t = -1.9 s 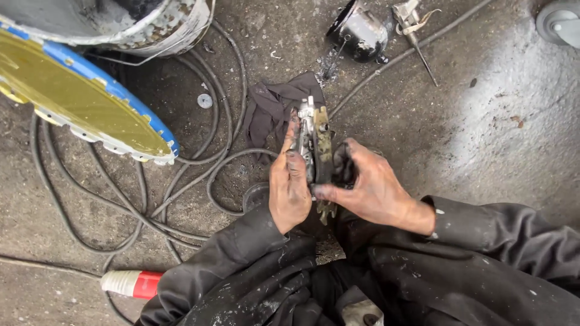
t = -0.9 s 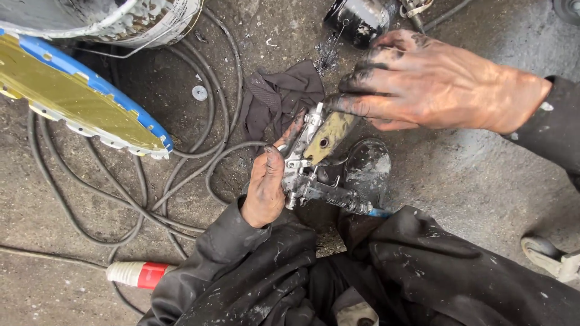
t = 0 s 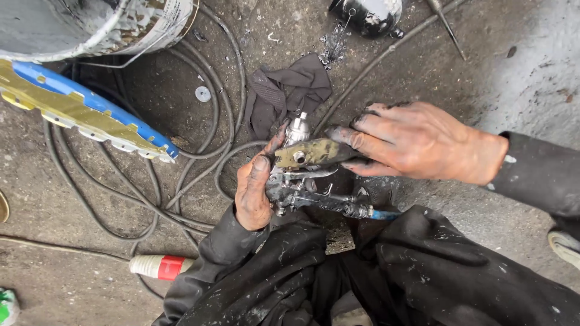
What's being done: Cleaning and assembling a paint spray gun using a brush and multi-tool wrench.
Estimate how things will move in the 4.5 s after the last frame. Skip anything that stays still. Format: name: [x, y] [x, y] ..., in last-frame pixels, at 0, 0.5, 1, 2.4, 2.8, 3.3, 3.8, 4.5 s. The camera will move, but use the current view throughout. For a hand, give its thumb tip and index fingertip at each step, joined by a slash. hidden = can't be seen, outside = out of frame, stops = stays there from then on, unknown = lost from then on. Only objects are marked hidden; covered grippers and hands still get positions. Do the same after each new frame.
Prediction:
silver paint spray gun: [289, 177] [300, 172] [307, 163] [296, 174] [281, 169] [289, 168] [290, 169] [288, 175]
flat brass multi-tool wrench: [335, 150] [341, 156] [346, 148] [334, 115] [330, 124] [345, 155] [338, 117] [324, 115]
left hand: [263, 163]/[286, 137] [273, 164]/[294, 125] [283, 149]/[303, 115] [281, 151]/[305, 126] [264, 151]/[286, 130] [268, 144]/[290, 124] [271, 145]/[296, 132] [272, 149]/[294, 135]
right hand: [356, 162]/[340, 126] [347, 185]/[359, 153] [360, 153]/[365, 136] [348, 108]/[342, 77] [341, 117]/[340, 106] [358, 141]/[362, 144] [348, 93]/[363, 79] [321, 89]/[321, 71]

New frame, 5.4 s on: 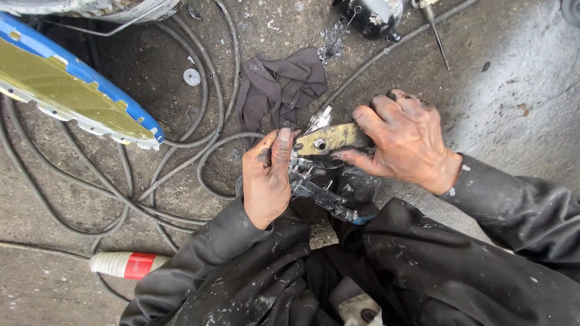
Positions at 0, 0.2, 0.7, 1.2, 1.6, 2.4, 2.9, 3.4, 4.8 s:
silver paint spray gun: [300, 168] [301, 167] [300, 161] [306, 153] [307, 149] [341, 147] [330, 165] [332, 174] [334, 195]
flat brass multi-tool wrench: [349, 137] [347, 138] [342, 136] [344, 130] [343, 125] [419, 107] [383, 116] [375, 141] [364, 182]
left hand: [288, 136]/[302, 138] [287, 135]/[302, 139] [278, 135]/[294, 137] [282, 126]/[300, 127] [284, 126]/[301, 125] [336, 150]/[329, 104] [316, 163]/[327, 123] [321, 170]/[337, 135] [317, 169]/[330, 157]
right hand: [335, 147]/[364, 118] [334, 149]/[362, 115] [325, 150]/[358, 120] [327, 137]/[360, 112] [329, 137]/[361, 121] [408, 128]/[407, 113] [382, 139]/[402, 92] [367, 157]/[404, 122] [378, 199]/[387, 209]

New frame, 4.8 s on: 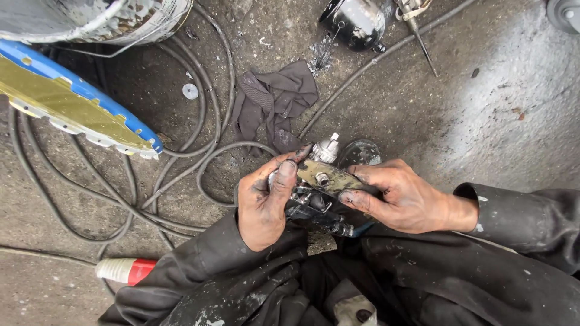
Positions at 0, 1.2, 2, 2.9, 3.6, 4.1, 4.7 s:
silver paint spray gun: [308, 193] [286, 152] [263, 155] [289, 119] [278, 132] [275, 132] [263, 104]
flat brass multi-tool wrench: [345, 184] [373, 76] [332, 100] stops
thin wire cleaning brush: [329, 45] [329, 45] [329, 45] [329, 45] [304, 38] [286, 32] [276, 31]
left hand: [289, 168]/[305, 158] [259, 133]/[278, 118] [232, 137]/[253, 124] [285, 119]/[281, 94] [282, 143]/[267, 112] [271, 140]/[264, 134] [280, 131]/[254, 85]
right hand: [348, 194]/[358, 205] [379, 98]/[391, 101] [361, 194]/[332, 159] [396, 57]/[412, 27] [345, 50]/[338, 40] [313, 28]/[315, 3] [368, 44]/outside

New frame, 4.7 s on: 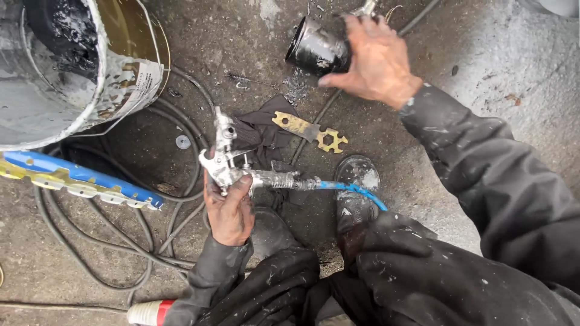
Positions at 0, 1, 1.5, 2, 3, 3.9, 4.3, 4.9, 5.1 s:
silver paint spray gun: [228, 163] [278, 173] [287, 180] [262, 178] [289, 196] [281, 184] [274, 182] stops
flat brass multi-tool wrench: [310, 132] [310, 132] [310, 132] [310, 132] [310, 132] [287, 139] [274, 143] [263, 150] [263, 150]
black-stained metal paint cup: [319, 49] [332, 85] [371, 71] [412, 35] [276, 104] [251, 143] [244, 156] [243, 169] [242, 170]
left hand: [248, 184]/[219, 148] [301, 200]/[261, 149] [308, 211]/[272, 155] [283, 202]/[245, 156] [305, 221]/[282, 168] [247, 170]/[203, 161] [250, 163]/[231, 154] [248, 172]/[229, 169] [248, 176]/[230, 172]
right hand: [327, 82]/[351, 15] [351, 149]/[332, 74] [389, 96]/[338, 60] [419, 66]/[438, 28] [307, 168]/[288, 84] [274, 169]/[258, 130] [290, 146]/[281, 132] [289, 161]/[290, 146] [283, 168]/[285, 147]

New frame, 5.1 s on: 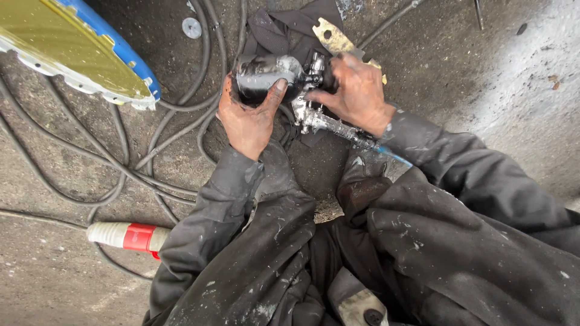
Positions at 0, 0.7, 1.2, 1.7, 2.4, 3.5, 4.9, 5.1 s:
left hand: [282, 85]/[259, 74] [286, 85]/[261, 70] [285, 83]/[261, 68] [290, 84]/[260, 68] [286, 90]/[258, 69] [288, 92]/[254, 74] [289, 88]/[239, 66] [288, 88]/[239, 65]
right hand: [312, 92]/[326, 65] [325, 96]/[331, 71] [328, 83]/[321, 66] [314, 86]/[326, 69] [334, 80]/[315, 67] [318, 90]/[329, 72] [314, 91]/[323, 75] [315, 91]/[333, 84]

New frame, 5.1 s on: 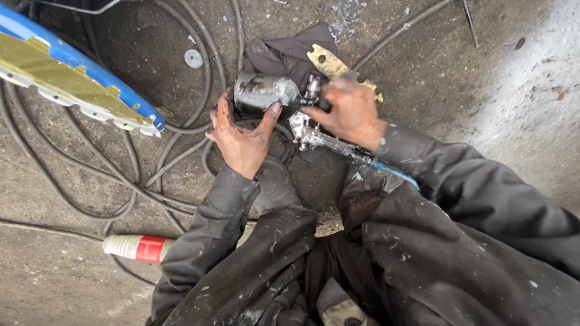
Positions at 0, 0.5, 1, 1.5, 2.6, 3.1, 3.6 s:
silver paint spray gun: [304, 124] [300, 125] [306, 127] [334, 126] [328, 168] [246, 206] hidden
black-stained metal paint cup: [266, 96] [265, 94] [273, 89] [341, 22] [280, 99] [169, 174] hidden
left hand: [278, 107]/[233, 89] [276, 102]/[232, 84] [264, 125]/[236, 111] [350, 143]/[319, 77] [308, 124]/[292, 80] [87, 137]/outside unknown
right hand: [307, 107]/[324, 100] [302, 108]/[323, 100] [309, 100]/[324, 92] [366, 79]/[382, 81] [329, 118]/[344, 126] [298, 92]/[281, 72] [297, 97]/[303, 93]

